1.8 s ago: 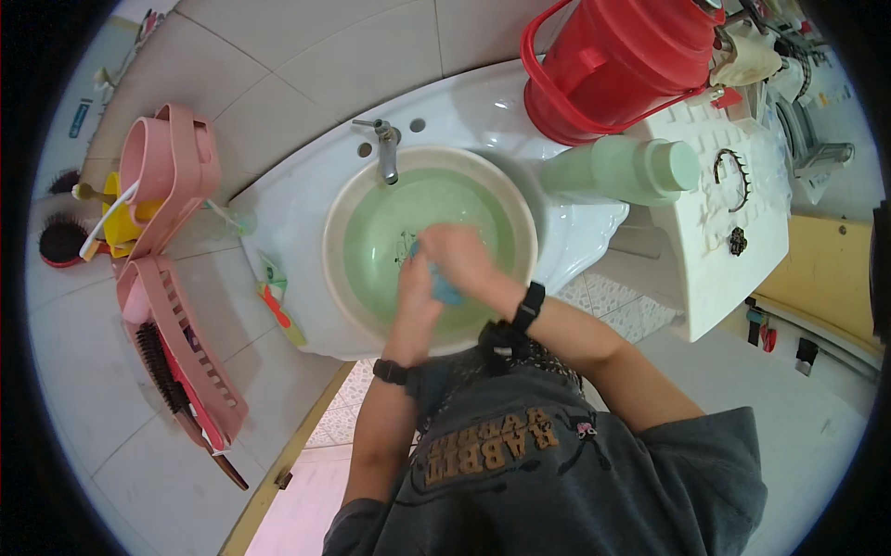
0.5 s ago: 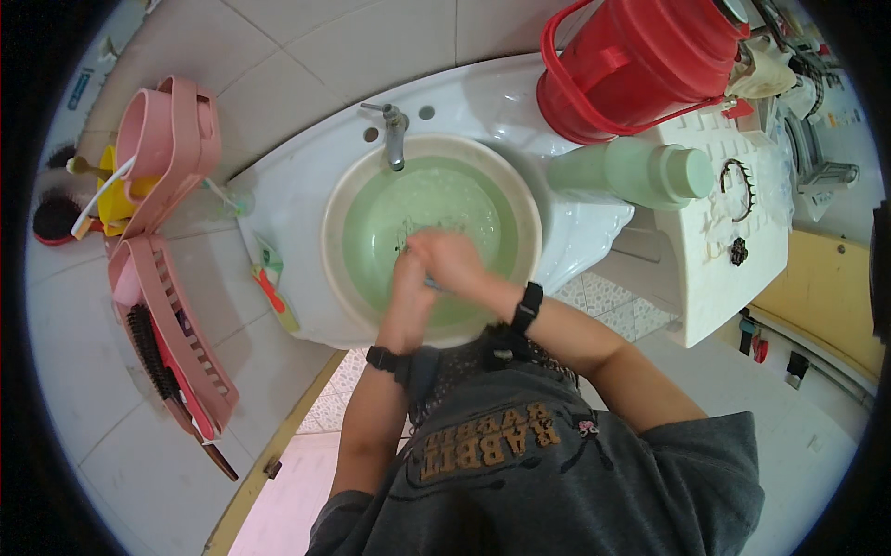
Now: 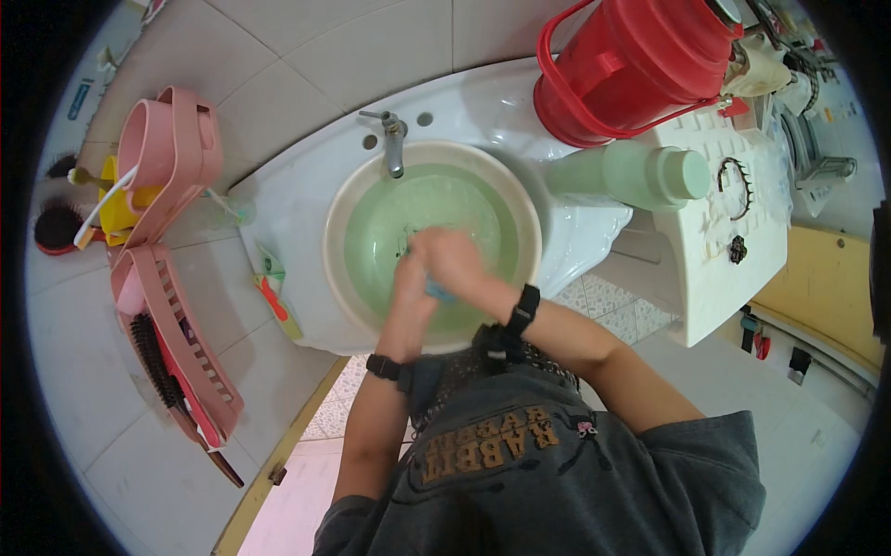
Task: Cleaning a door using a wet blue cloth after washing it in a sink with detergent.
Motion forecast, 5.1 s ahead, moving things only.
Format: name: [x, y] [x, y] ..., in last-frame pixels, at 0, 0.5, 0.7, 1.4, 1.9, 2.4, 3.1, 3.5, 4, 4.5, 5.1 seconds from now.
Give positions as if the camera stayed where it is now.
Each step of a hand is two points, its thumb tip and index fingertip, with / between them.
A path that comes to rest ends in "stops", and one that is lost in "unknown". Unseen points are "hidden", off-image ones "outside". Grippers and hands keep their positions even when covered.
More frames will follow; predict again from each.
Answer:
blue cloth: [437, 289] [442, 273] [432, 260] [419, 246] [441, 281] [442, 275] [448, 274] [434, 284] [443, 270] [417, 245] [422, 246]
left hand: [418, 242]/[428, 240] [421, 241]/[438, 238] [407, 243]/[426, 234] [409, 245]/[421, 241] [421, 238]/[432, 237] [414, 233]/[425, 236] [423, 229]/[439, 232] [412, 240]/[428, 238] [417, 236]/[432, 234] [392, 242]/[414, 229] [375, 271]/[397, 236]
right hand: [415, 245]/[424, 253] [429, 223]/[438, 229] [450, 209]/[442, 221] [413, 258]/[414, 255] [421, 239]/[426, 242] [415, 235]/[425, 242] [416, 222]/[428, 233] [409, 235]/[420, 242] [419, 221]/[430, 233] [446, 234]/[436, 236] [467, 222]/[453, 207]

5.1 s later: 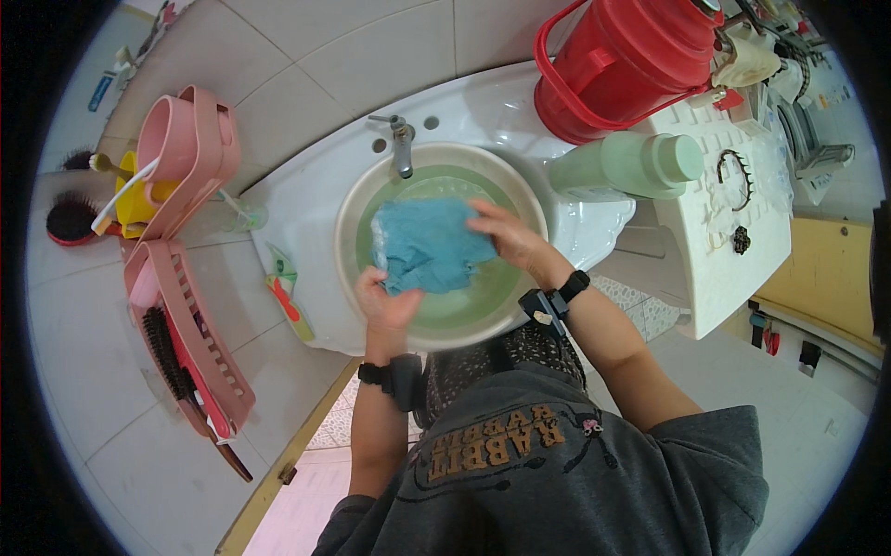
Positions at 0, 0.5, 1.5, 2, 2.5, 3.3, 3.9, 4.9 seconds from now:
blue cloth: [429, 245] [434, 248] [415, 238] [446, 258] [453, 245] [422, 257] [444, 277] [438, 266]
left hand: [384, 269]/[404, 236] [394, 247]/[406, 232] [417, 234]/[435, 231] [427, 230]/[440, 230] [436, 265]/[434, 246] [399, 240]/[416, 232] [431, 234]/[440, 234] [423, 239]/[437, 221]
right hand: [471, 219]/[458, 206] [462, 233]/[449, 223] [419, 250]/[422, 251] [439, 217]/[447, 228] [462, 200]/[454, 213] [430, 246]/[430, 238] [427, 233]/[438, 239] [428, 226]/[434, 238]

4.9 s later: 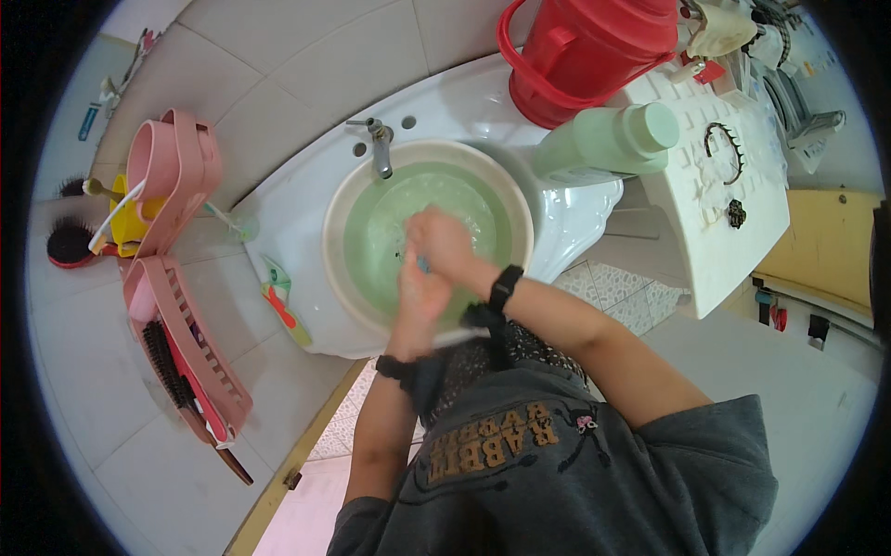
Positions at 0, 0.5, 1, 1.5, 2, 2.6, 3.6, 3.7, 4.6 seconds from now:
blue cloth: [423, 264] [424, 261] [425, 257] [430, 245] [429, 254] [428, 264] [419, 262] [419, 261] [423, 253]
left hand: [407, 239]/[420, 220] [387, 238]/[398, 220] [406, 238]/[427, 223] [407, 236]/[421, 225] [407, 242]/[418, 229] [406, 240]/[424, 226] [398, 237]/[413, 218] [402, 240]/[415, 224] [408, 235]/[429, 223]
right hand: [410, 225]/[418, 236] [387, 267]/[400, 269] [409, 210]/[418, 227] [424, 190]/[430, 203] [402, 243]/[414, 253] [416, 214]/[421, 216] [410, 224]/[415, 200] [399, 254]/[401, 225] [412, 218]/[416, 192]

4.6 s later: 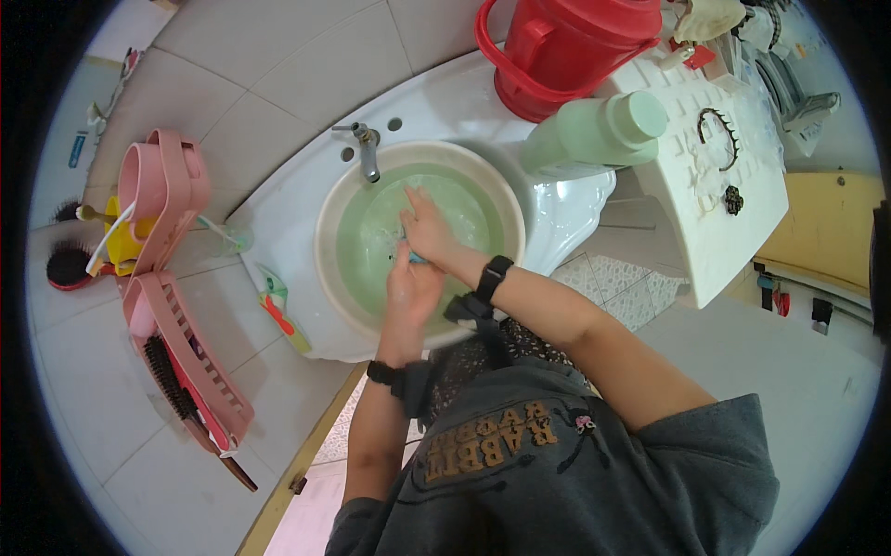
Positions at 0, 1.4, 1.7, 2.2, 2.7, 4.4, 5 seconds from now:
blue cloth: [415, 256] [395, 234] [405, 235] [429, 267] [411, 220] [406, 232] [414, 232]
left hand: [399, 240]/[420, 226] [404, 231]/[404, 217] [405, 234]/[411, 226] [413, 248]/[419, 239] [379, 226]/[373, 213] [363, 227]/[364, 226] [379, 230]/[377, 231]
right hand: [403, 221]/[406, 195] [405, 228]/[404, 199] [402, 238]/[396, 228] [415, 238]/[414, 237] [443, 199]/[439, 195] [426, 222]/[405, 214] [432, 233]/[422, 220]

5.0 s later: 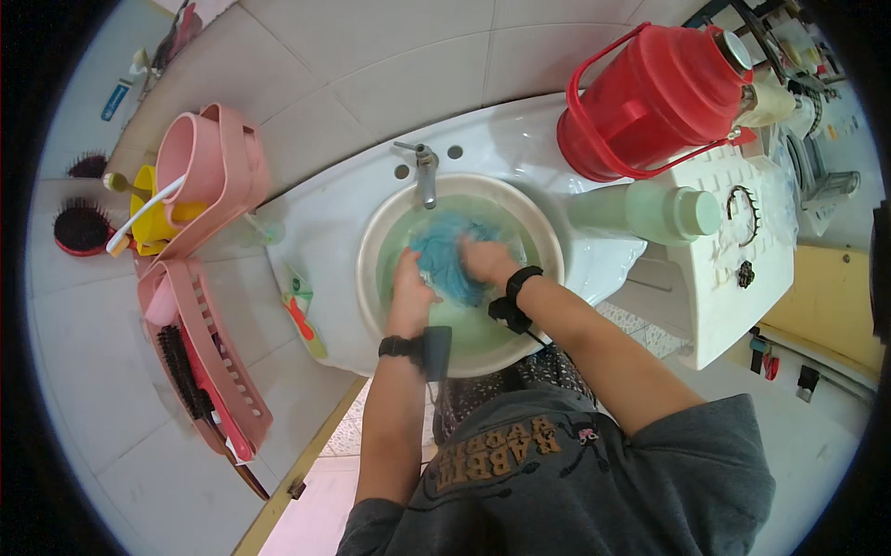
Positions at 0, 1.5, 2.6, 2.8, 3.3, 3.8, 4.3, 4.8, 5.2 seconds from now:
blue cloth: [448, 256] [454, 261] [424, 248] [436, 248] [427, 247] [414, 256] [447, 260] [439, 256] [432, 252]
left hand: [417, 249]/[412, 248] [437, 268]/[438, 259] [396, 256]/[417, 251] [417, 260]/[428, 251] [423, 275]/[416, 260] [401, 264]/[408, 252] [434, 263]/[445, 257] [417, 254]/[416, 260] [417, 259]/[428, 251]
right hand: [465, 260]/[457, 245] [460, 233]/[463, 237] [405, 276]/[403, 280] [418, 275]/[421, 278] [467, 247]/[459, 229] [400, 284]/[408, 288] [451, 233]/[456, 239] [459, 259]/[457, 246] [420, 273]/[427, 279]

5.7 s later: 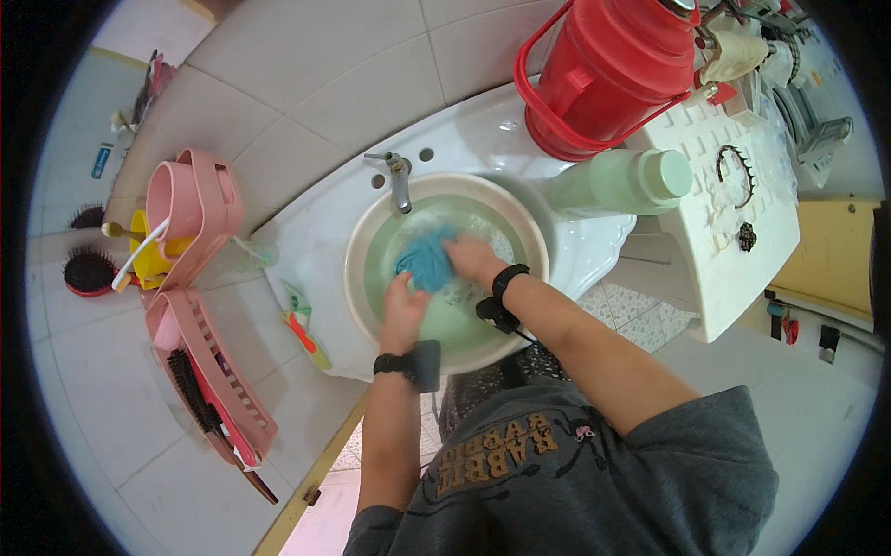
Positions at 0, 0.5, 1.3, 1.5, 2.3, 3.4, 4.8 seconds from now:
blue cloth: [426, 261] [413, 266] [434, 244] [411, 285] [445, 277] [407, 314] [289, 309]
pale green plastic basin: [447, 274] [447, 274] [447, 274] [447, 274] [447, 274] [447, 274] [408, 300]
left hand: [406, 269]/[412, 263] [389, 270]/[397, 261] [398, 261]/[395, 269] [396, 273]/[401, 252] [434, 256]/[446, 243] [388, 293]/[393, 288] [265, 295]/[282, 267]
right hand: [459, 249]/[451, 234] [391, 295]/[401, 299] [447, 266]/[445, 261] [419, 300]/[407, 287] [439, 279]/[437, 239] [467, 273]/[463, 255] [488, 287]/[478, 275]

